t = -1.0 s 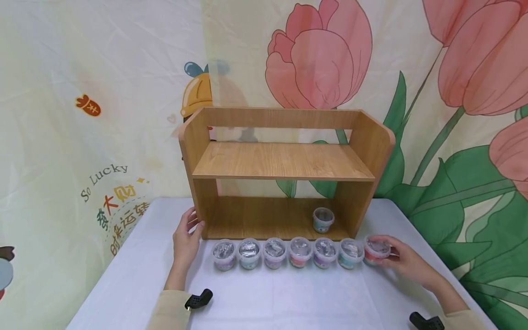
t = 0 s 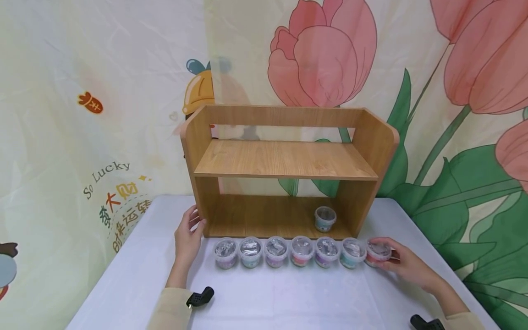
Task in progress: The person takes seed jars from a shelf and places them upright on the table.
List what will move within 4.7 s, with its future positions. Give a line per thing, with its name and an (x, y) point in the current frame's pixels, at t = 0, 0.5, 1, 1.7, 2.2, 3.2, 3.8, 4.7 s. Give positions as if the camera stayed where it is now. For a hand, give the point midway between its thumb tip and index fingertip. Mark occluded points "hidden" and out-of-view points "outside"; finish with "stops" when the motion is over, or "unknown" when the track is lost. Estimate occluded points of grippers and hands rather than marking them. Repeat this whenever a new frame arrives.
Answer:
seed jar with blue label: (325, 218) (325, 218) (325, 218) (325, 218) (325, 219) (333, 216) (382, 217) (401, 225)
right hand: (372, 253) (375, 253) (364, 230) (328, 216) (320, 221) (327, 217) (375, 219) (399, 225)

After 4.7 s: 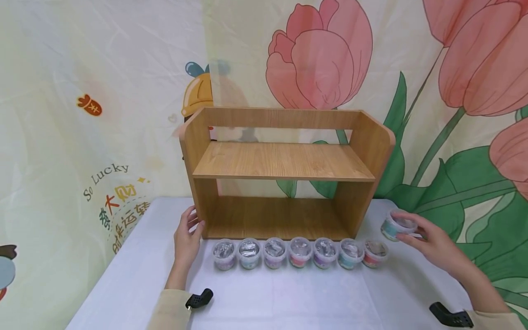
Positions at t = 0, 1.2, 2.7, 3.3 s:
seed jar with blue label: (398, 225) (409, 237) (401, 252) (401, 253)
right hand: (396, 226) (407, 237) (397, 254) (396, 255)

